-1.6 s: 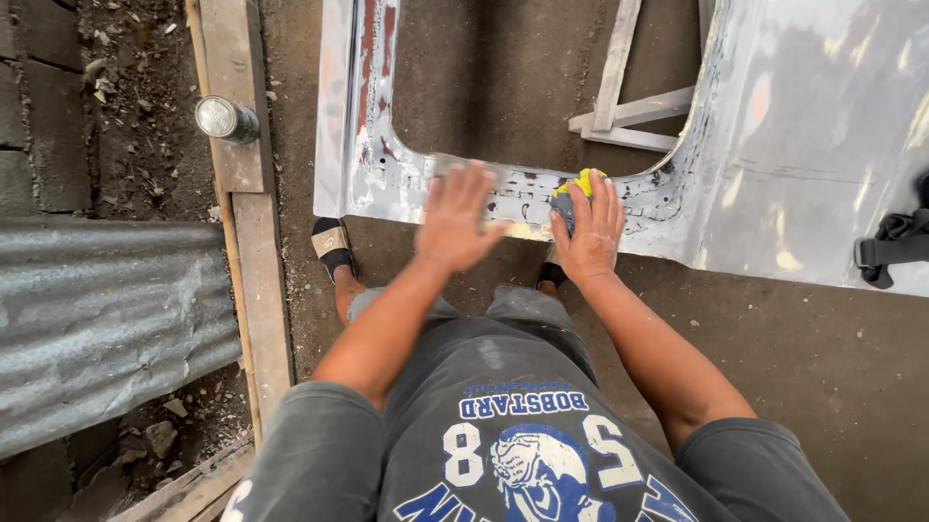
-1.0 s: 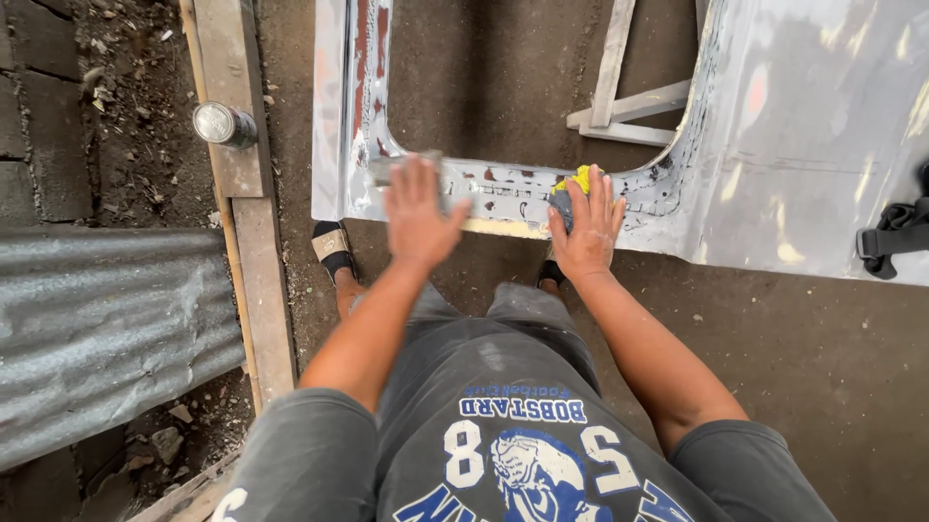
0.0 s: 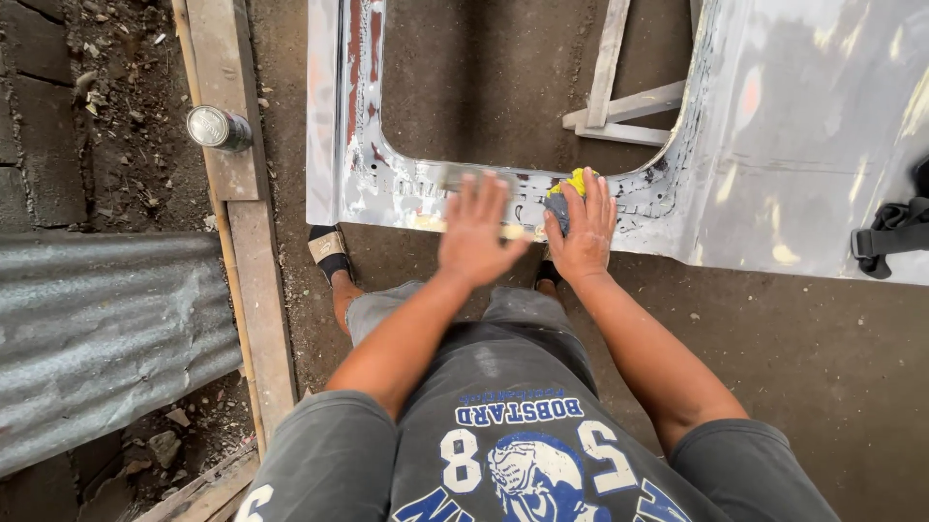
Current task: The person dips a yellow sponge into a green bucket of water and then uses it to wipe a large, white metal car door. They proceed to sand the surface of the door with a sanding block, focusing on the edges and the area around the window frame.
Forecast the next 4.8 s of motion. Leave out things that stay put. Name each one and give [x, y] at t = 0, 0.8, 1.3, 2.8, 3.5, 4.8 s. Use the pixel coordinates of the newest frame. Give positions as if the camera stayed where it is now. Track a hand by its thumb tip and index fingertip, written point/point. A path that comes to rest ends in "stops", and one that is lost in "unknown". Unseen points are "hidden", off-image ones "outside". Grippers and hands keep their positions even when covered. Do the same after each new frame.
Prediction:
gray sanding block: [476, 180] [412, 172] [454, 177] [508, 219] [425, 214] [538, 223]
yellow and gray sponge: [566, 196] [567, 194] [565, 196] [566, 194] [598, 189] [600, 192]
left hand: [515, 223]/[485, 167] [474, 208]/[429, 161] [512, 220]/[477, 168] [533, 277]/[523, 222] [478, 255]/[452, 205] [562, 278]/[549, 220]
right hand: [547, 215]/[564, 185] [548, 213]/[564, 186] [546, 215]/[562, 186] [549, 213]/[563, 184] [589, 219]/[597, 191] [588, 217]/[597, 191]

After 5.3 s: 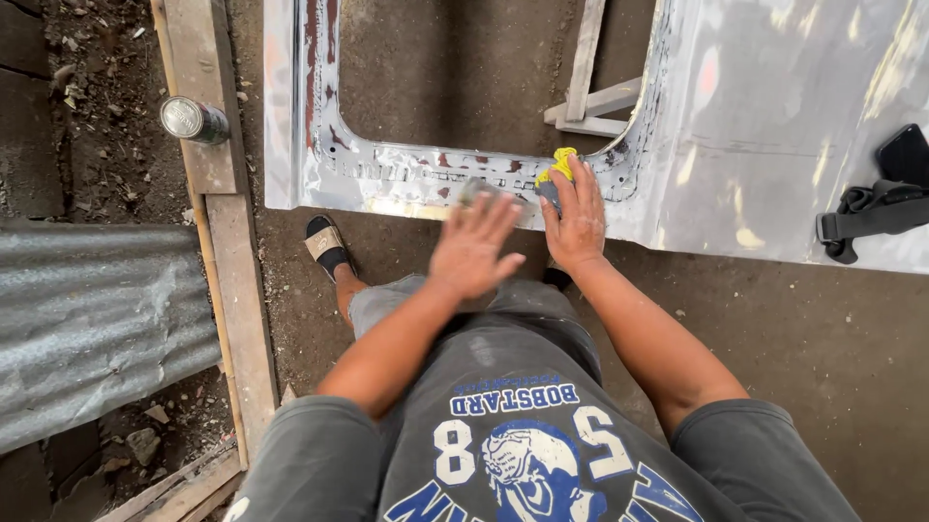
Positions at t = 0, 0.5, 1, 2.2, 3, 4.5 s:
gray sanding block: [495, 200] [468, 202] [360, 203] [511, 202] [387, 194] [343, 186]
yellow and gray sponge: [557, 174] [558, 175] [397, 155] [575, 169] [571, 169] [489, 161]
left hand: [518, 261]/[507, 202] [496, 254]/[485, 203] [415, 237]/[380, 195] [536, 257]/[522, 199] [448, 234]/[417, 188] [402, 233]/[361, 181]
right hand: [545, 200]/[553, 172] [546, 203]/[555, 173] [381, 183]/[380, 170] [559, 198]/[575, 162] [559, 200]/[572, 164] [475, 185]/[480, 157]

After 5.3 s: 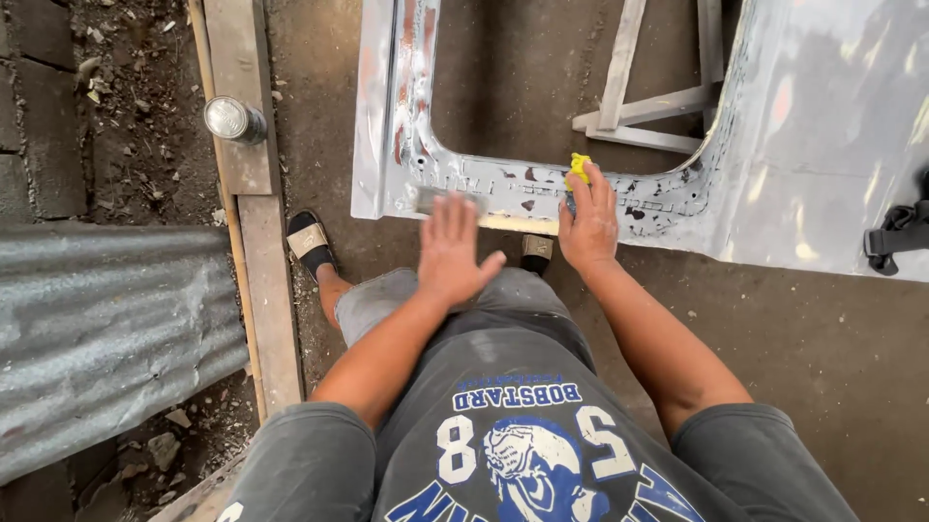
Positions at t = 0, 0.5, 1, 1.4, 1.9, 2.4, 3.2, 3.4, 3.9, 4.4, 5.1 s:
gray sanding block: [451, 203] [477, 207] [452, 190] [458, 185] [453, 183] [457, 159] [517, 168] [442, 156] [446, 154] [446, 156] [518, 168]
left hand: [500, 254]/[466, 198] [506, 258]/[492, 204] [482, 238]/[466, 189] [485, 228]/[474, 183] [462, 201]/[462, 172] [462, 158]/[469, 148] [511, 170]/[527, 155] [452, 164]/[463, 148] [452, 160]/[463, 144] [451, 162]/[464, 145] [513, 178]/[533, 160]

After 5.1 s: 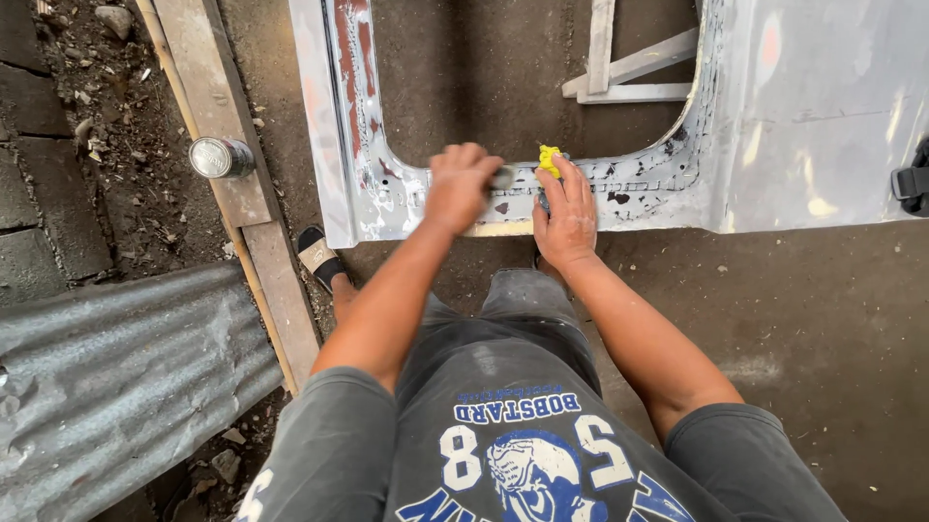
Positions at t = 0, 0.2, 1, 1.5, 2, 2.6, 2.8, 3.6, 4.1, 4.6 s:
gray sanding block: [483, 175] [436, 177] [377, 200] [474, 213] [464, 220] [441, 217] [544, 221] [424, 222] [437, 221] [450, 222]
yellow and gray sponge: [549, 167] [551, 172] [470, 168] [578, 175] [632, 166] [630, 171] [629, 172] [606, 175] [594, 182] [557, 184]
left hand: [480, 186]/[498, 165] [435, 184]/[447, 166] [375, 201]/[368, 192] [472, 214]/[473, 198] [477, 267]/[480, 224] [477, 262]/[458, 217] [561, 274]/[551, 220] [482, 259]/[440, 213] [491, 260]/[447, 213] [503, 265]/[462, 213]
right hand: [538, 205]/[539, 172] [539, 205]/[544, 172] [472, 199]/[464, 179] [592, 212]/[582, 191] [613, 193]/[628, 173] [612, 201]/[625, 177] [612, 201]/[625, 177] [593, 205]/[601, 184] [579, 215]/[593, 180] [547, 222]/[552, 182]

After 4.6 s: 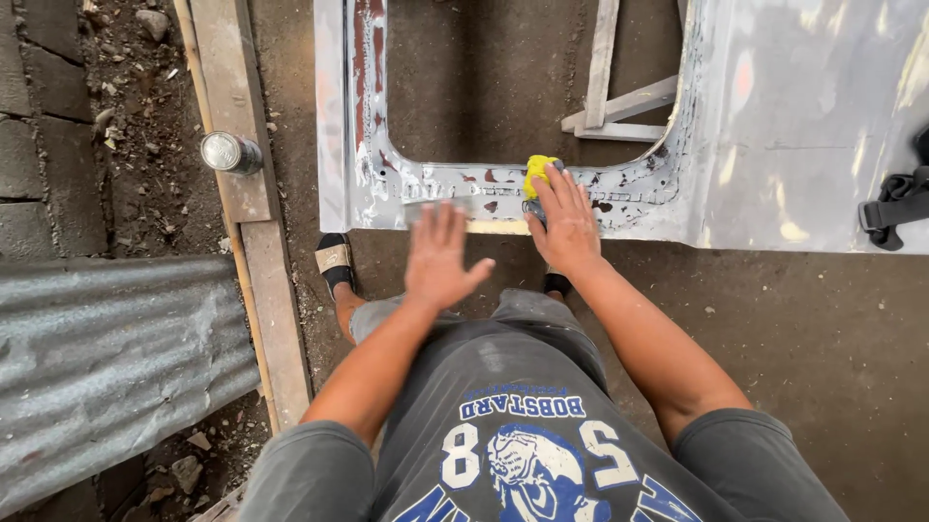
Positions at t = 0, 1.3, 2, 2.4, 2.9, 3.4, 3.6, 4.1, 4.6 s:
gray sanding block: [438, 210] [431, 216] [465, 218] [492, 221] [482, 217] [467, 214] [405, 214] [424, 211] [457, 212]
left hand: [486, 256]/[451, 203] [475, 259]/[440, 208] [500, 280]/[489, 224] [518, 285]/[506, 226] [512, 279]/[499, 222] [504, 272]/[491, 218] [460, 248]/[417, 204] [476, 248]/[434, 203] [498, 255]/[462, 203]

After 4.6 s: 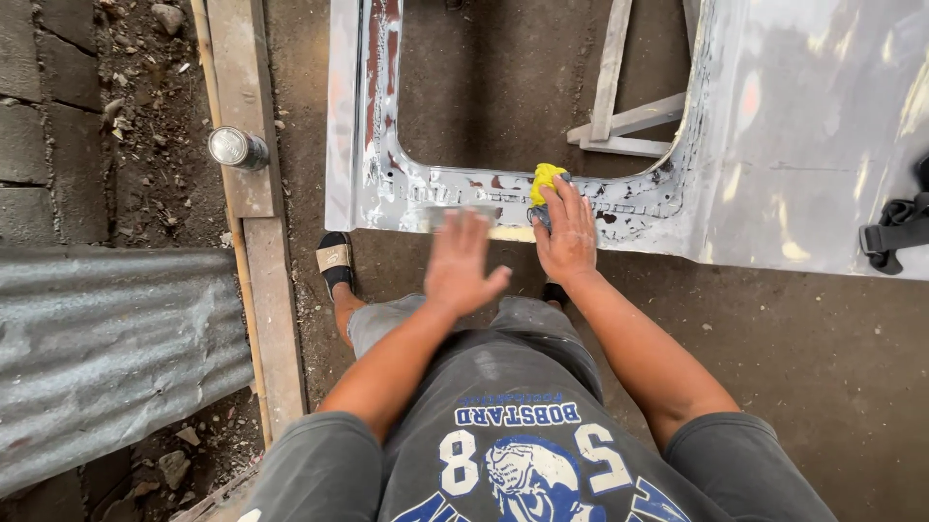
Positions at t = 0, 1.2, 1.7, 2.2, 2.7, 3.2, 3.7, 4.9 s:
gray sanding block: [462, 218] [448, 214] [439, 214] [434, 217] [423, 215] [429, 216] [401, 210] [443, 214]
left hand: [500, 262]/[467, 209] [482, 263]/[463, 209] [477, 266]/[458, 212] [473, 267]/[454, 213] [467, 258]/[441, 209] [470, 259]/[446, 209] [451, 259]/[430, 206] [484, 268]/[458, 210]
right hand: [536, 220]/[544, 187] [537, 219]/[545, 187] [536, 219]/[545, 187] [537, 220]/[546, 188] [536, 218]/[546, 187] [539, 219]/[547, 188] [543, 220]/[551, 189] [558, 220]/[553, 206]

